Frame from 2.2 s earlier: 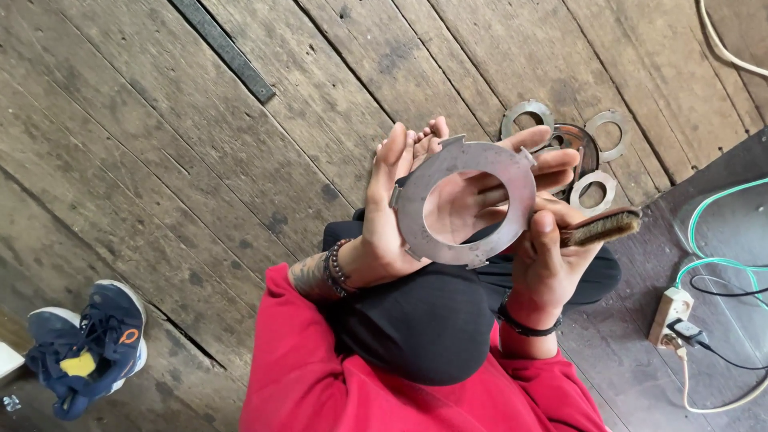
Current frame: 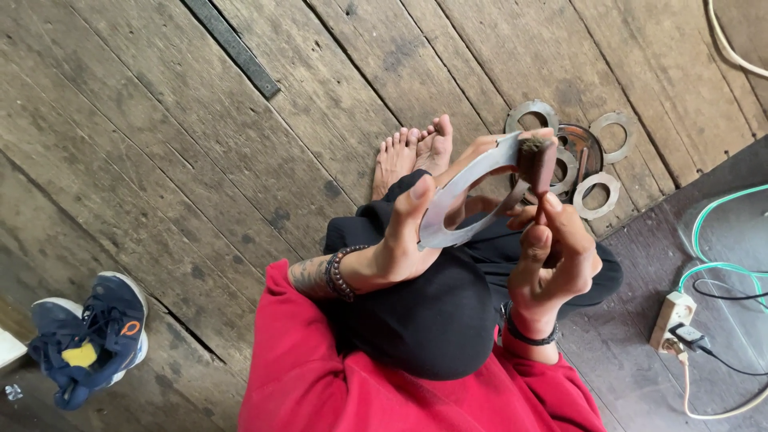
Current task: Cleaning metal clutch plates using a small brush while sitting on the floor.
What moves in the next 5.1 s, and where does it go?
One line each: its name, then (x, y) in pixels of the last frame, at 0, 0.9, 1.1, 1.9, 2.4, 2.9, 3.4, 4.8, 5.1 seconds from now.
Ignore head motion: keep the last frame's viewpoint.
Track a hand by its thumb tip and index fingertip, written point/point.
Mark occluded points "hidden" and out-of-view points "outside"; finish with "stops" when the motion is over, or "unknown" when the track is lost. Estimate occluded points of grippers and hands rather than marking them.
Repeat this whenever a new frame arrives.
large tabbed metal clutch plate: (474, 192) (480, 193) (484, 197) (481, 202) (468, 198) (476, 209) (475, 196) (443, 161) (436, 159)
small reddish-handled brush: (540, 182) (580, 173) (582, 196) (572, 175) (563, 169) (565, 181) (492, 224) (519, 208) (513, 199)
left hand: (427, 182)/(497, 139) (434, 183)/(521, 138) (435, 183)/(530, 143) (445, 194)/(527, 149) (433, 194)/(517, 147) (443, 200)/(524, 155) (428, 186)/(519, 147) (360, 143)/(470, 87) (348, 146)/(462, 80)
right hand: (536, 226)/(545, 202) (602, 188)/(621, 185) (598, 202)/(624, 195) (580, 178)/(594, 161) (571, 175)/(590, 162) (570, 186)/(595, 174) (520, 218)/(548, 203) (531, 228)/(548, 226) (526, 223)/(542, 219)

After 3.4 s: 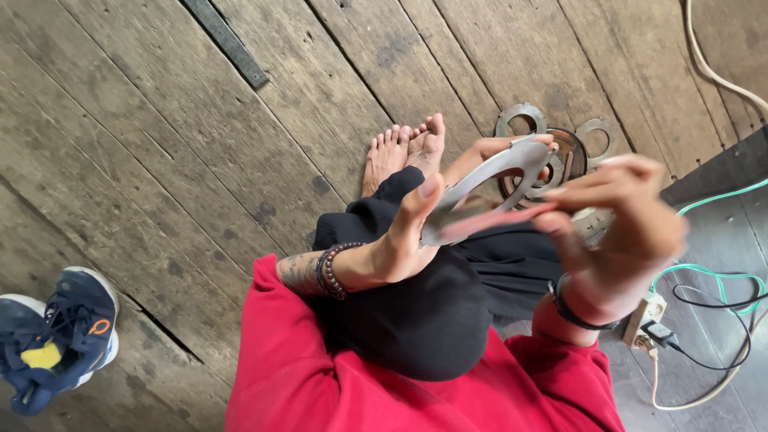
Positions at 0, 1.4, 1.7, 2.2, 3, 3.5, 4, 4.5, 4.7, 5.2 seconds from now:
large tabbed metal clutch plate: (486, 190) (451, 153) (445, 151) (437, 150) (441, 146) (441, 145) (454, 140) (479, 175) (511, 194) (761, 360)
small reddish-handled brush: (498, 220) (523, 203) (518, 194) (515, 175) (482, 196) (485, 194) (464, 207) (477, 199) (495, 207) (569, 277)
left hand: (439, 179)/(530, 140) (366, 132)/(480, 76) (355, 136)/(472, 68) (344, 139)/(464, 63) (343, 135)/(475, 72) (346, 132)/(484, 72) (369, 132)/(477, 88) (398, 169)/(526, 98) (465, 225)/(565, 107) (746, 419)/outside
right hand: (527, 213)/(557, 198) (536, 224)/(553, 222) (531, 219)/(547, 215) (527, 196)/(536, 197) (510, 204)/(520, 200) (515, 197)/(527, 195) (494, 217)/(507, 205) (495, 213)/(499, 208) (504, 217)/(497, 218) (556, 288)/(527, 275)

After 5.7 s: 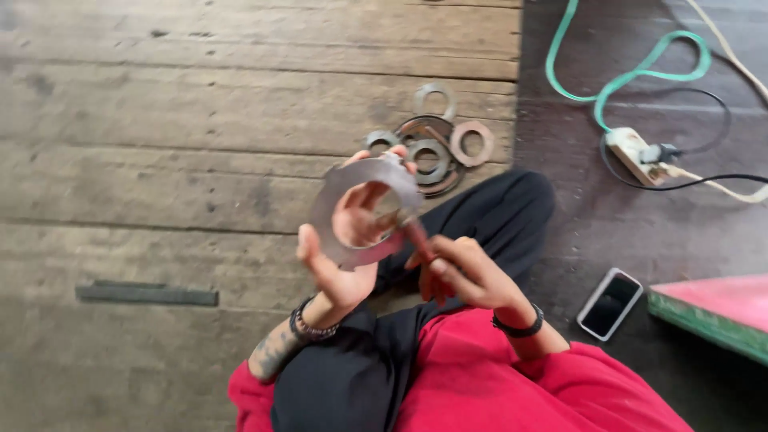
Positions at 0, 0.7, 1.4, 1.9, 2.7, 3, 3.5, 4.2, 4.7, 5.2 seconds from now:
large tabbed metal clutch plate: (366, 211) (321, 220) (379, 205) (404, 225) (484, 251) (480, 254) (493, 269) (427, 220) (443, 246) (490, 276)
small reddish-handled brush: (419, 240) (388, 228) (427, 221) (496, 179) (513, 247) (518, 249) (522, 246) (632, 216) (603, 255) (664, 255)
left hand: (308, 229)/(368, 152) (270, 257)/(313, 159) (345, 207)/(342, 206) (361, 213)/(392, 187) (464, 222)/(504, 208) (462, 224)/(504, 217) (480, 244)/(520, 221) (391, 201)/(442, 154) (398, 194)/(481, 191) (437, 224)/(531, 220)
right hand: (434, 261)/(414, 267) (400, 246)/(391, 259) (443, 228)/(429, 242) (504, 207)/(480, 217) (533, 255)/(530, 255) (545, 256)/(543, 256) (537, 244)/(545, 243) (592, 225)/(588, 217) (585, 248)/(556, 249) (635, 245)/(613, 242)

